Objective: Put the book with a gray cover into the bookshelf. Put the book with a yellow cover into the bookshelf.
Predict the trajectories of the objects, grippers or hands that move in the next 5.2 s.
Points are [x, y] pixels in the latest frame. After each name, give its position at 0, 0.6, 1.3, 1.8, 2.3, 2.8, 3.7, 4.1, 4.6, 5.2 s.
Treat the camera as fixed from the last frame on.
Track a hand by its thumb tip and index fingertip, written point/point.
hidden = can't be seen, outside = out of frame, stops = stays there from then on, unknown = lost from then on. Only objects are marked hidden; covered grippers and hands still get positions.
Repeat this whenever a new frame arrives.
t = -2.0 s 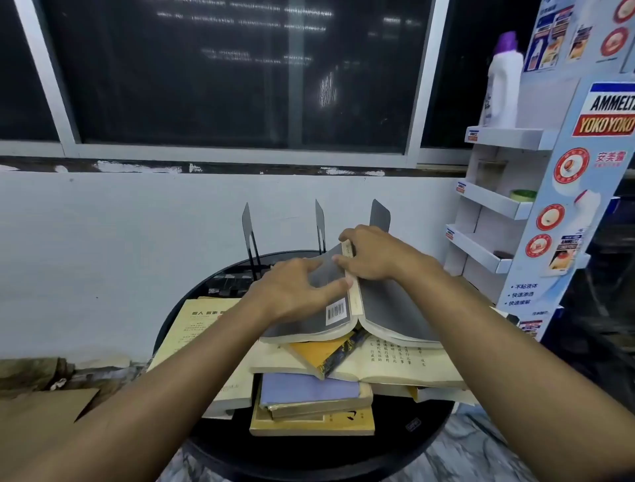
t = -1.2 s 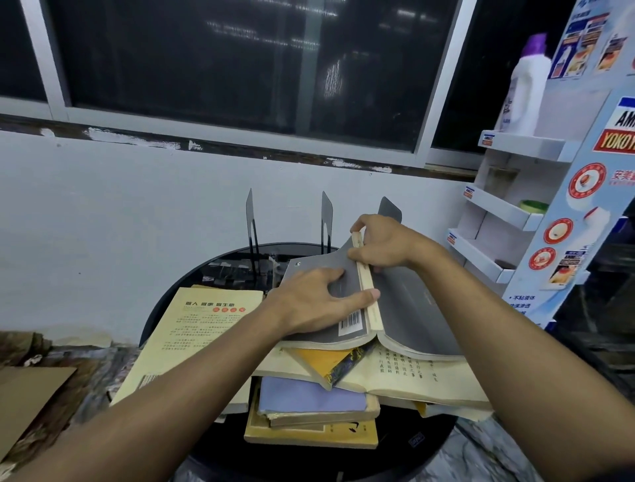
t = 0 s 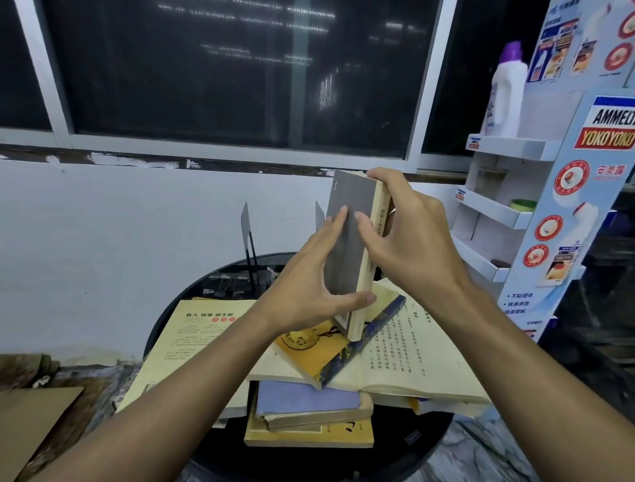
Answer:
gray-cover book: [355, 250] [278, 207] [258, 223] [251, 237] [253, 239] [252, 239] [251, 230] stops
yellow book with dark blue spine: [332, 343] [332, 343] [332, 343] [332, 343] [332, 343] [332, 343] [332, 343] [340, 321] [331, 328] [305, 261]
left hand: [379, 295]/[346, 201] [254, 222]/[250, 193] [242, 229]/[242, 203] [246, 233]/[249, 207] [251, 247]/[253, 205] [254, 250]/[258, 209] [320, 282]/[319, 251] [345, 315]/[341, 281] [339, 324]/[322, 284] [314, 266]/[304, 219]
right hand: [356, 211]/[368, 168] [294, 175]/[300, 143] [271, 207]/[275, 187] [261, 224]/[266, 209] [260, 244]/[254, 204] [257, 238]/[249, 205] [337, 285]/[344, 255] [362, 322]/[381, 290] [356, 308]/[374, 270] [328, 221]/[341, 194]

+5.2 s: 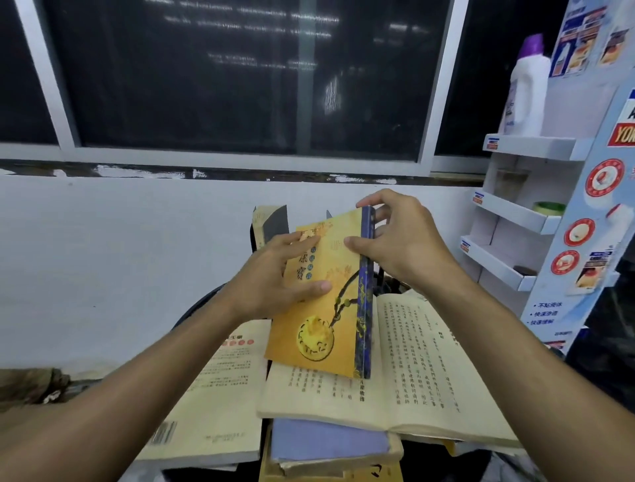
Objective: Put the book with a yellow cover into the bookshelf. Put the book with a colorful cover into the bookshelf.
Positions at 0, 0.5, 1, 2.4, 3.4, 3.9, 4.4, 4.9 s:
yellow book with dark blue spine: [325, 293] [306, 244] [291, 241] [274, 261] [294, 256] stops
colorful blue-cover book: [387, 368] [387, 368] [387, 368] [387, 368] [387, 368] [395, 364] [407, 371] [445, 374]
left hand: [330, 287]/[317, 233] [277, 243]/[276, 198] [264, 254]/[263, 230] [268, 254]/[267, 215] [273, 257]/[272, 226] [327, 320]/[322, 289] [331, 325]/[325, 300] [367, 278]/[369, 252]
right hand: [344, 237]/[358, 206] [307, 202]/[325, 172] [297, 213]/[307, 191] [281, 261]/[276, 224] [307, 273]/[303, 234] [388, 322]/[379, 291] [416, 339]/[405, 307] [432, 325]/[419, 292]

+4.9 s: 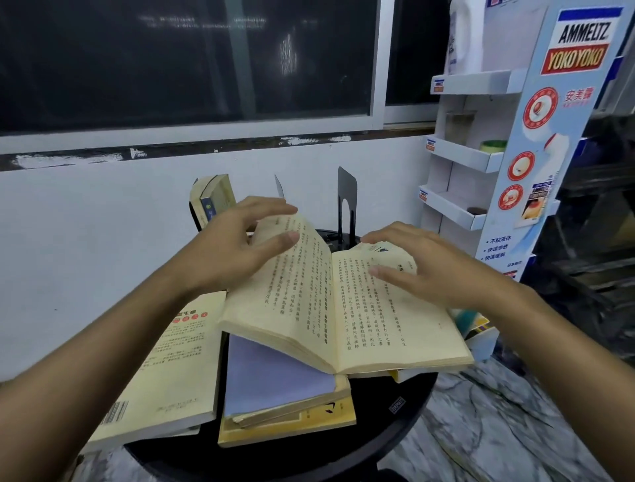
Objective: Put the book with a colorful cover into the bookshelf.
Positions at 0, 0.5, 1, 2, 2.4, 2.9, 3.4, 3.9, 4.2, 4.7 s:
colorful blue-cover book: [335, 303] [391, 291] [394, 304] [381, 277] [361, 227] [366, 217] [385, 224] [383, 222] [380, 220] [310, 217]
left hand: [298, 231]/[301, 206] [381, 235]/[394, 206] [379, 307]/[386, 280] [346, 267]/[334, 228] [325, 223]/[325, 165] [340, 232]/[345, 196] [370, 263]/[364, 216] [406, 281]/[383, 215] [405, 275]/[380, 214] [261, 223]/[251, 179]
right hand: [371, 269]/[359, 240] [424, 233]/[405, 212] [419, 294]/[408, 271] [412, 264]/[405, 230] [394, 229]/[387, 183] [384, 222]/[387, 174] [378, 245]/[400, 152] [383, 207]/[407, 138] [387, 195]/[402, 141] [316, 179]/[326, 132]

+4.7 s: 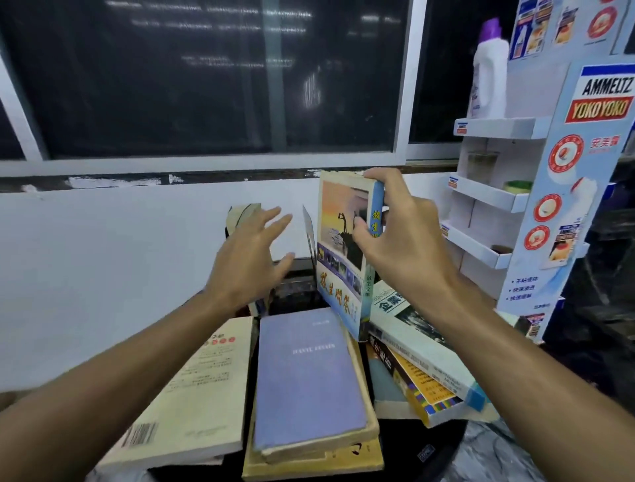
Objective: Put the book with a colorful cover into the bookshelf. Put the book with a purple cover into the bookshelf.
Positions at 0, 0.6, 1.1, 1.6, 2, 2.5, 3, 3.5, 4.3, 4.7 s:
colorful blue-cover book: [347, 253] [254, 237] [236, 243] [232, 244] [222, 247] [231, 246] [273, 245] stops
thick purple book: [310, 378] [310, 378] [310, 378] [310, 378] [310, 378] [310, 378] [310, 378] [310, 376] [301, 351] [294, 316]
left hand: [294, 253]/[287, 212] [244, 248]/[245, 218] [244, 248]/[246, 219] [246, 247]/[249, 217] [246, 248]/[248, 216] [247, 248]/[251, 216] [252, 270]/[243, 226] [285, 357]/[283, 321] [289, 359]/[270, 292] [269, 335]/[256, 270]
right hand: [354, 218]/[365, 175] [284, 212]/[286, 183] [271, 230]/[276, 205] [261, 242]/[269, 217] [257, 259]/[251, 218] [257, 258]/[252, 217] [290, 280]/[288, 246] [326, 356]/[335, 319] [324, 351]/[332, 288] [324, 323]/[325, 266]

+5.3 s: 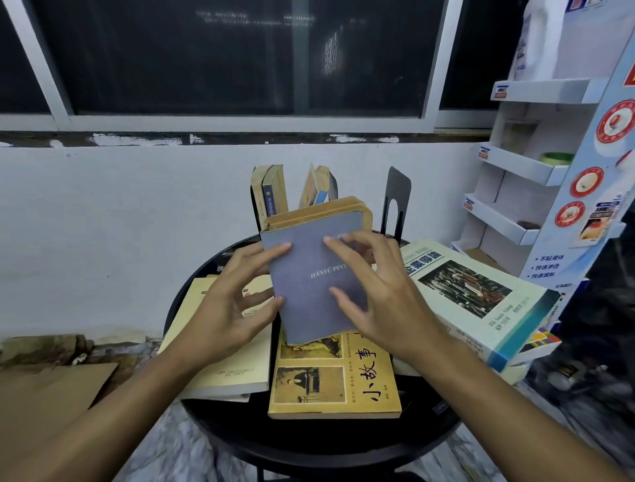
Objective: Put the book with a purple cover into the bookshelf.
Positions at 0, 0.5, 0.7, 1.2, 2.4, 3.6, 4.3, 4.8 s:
colorful blue-cover book: [316, 187] [316, 187] [316, 187] [316, 187] [316, 187] [291, 208] [274, 205] [276, 211]
thick purple book: [317, 273] [327, 278] [336, 283] [365, 280] [382, 272] [337, 220] [304, 206] [303, 220]
left hand: [283, 300]/[290, 250] [290, 315]/[286, 253] [307, 329]/[303, 256] [370, 330]/[354, 250] [307, 215]/[309, 174] [277, 200]/[287, 175] [273, 203]/[274, 177] [275, 201]/[276, 178]
right hand: [337, 285]/[334, 235] [309, 312]/[342, 215] [325, 302]/[354, 212] [385, 290]/[385, 222] [389, 257]/[404, 212] [338, 200]/[352, 166] [300, 197]/[313, 170] [297, 211]/[309, 185]

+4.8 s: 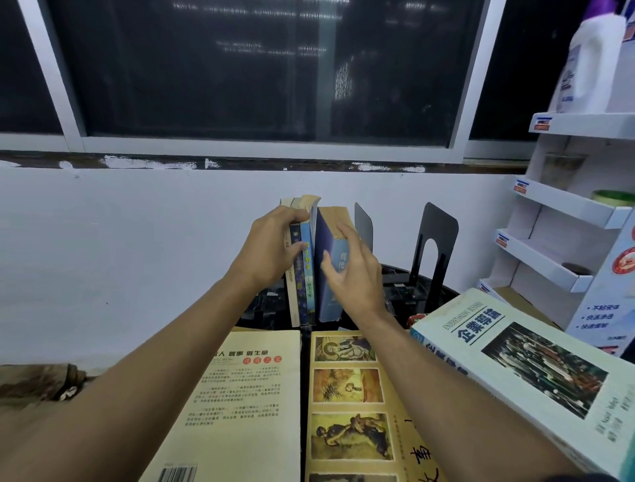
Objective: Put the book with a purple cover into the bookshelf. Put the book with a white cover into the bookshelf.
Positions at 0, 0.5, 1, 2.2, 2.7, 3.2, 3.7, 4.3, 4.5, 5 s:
thick purple book: [332, 263] [329, 268] [326, 269] [360, 272] stops
white book with city photo: [536, 373] [536, 373] [536, 373] [536, 373] [521, 373] [501, 390] [506, 387] [522, 307] [527, 295] [540, 303]
left hand: [302, 242]/[304, 215] [302, 241]/[303, 214] [303, 240]/[306, 213] [449, 348]/[439, 310] [489, 381]/[450, 331] [454, 344]/[436, 309] [459, 353]/[443, 312] [469, 299]/[465, 233] [477, 296]/[480, 228] [488, 316]/[503, 251]
right hand: [327, 253]/[341, 224] [331, 269]/[328, 226] [324, 266]/[323, 226] [511, 334]/[496, 297] [537, 359]/[524, 330] [551, 380]/[545, 354] [533, 361]/[530, 325] [582, 290]/[592, 251] [587, 283]/[615, 248] [569, 303]/[591, 246]

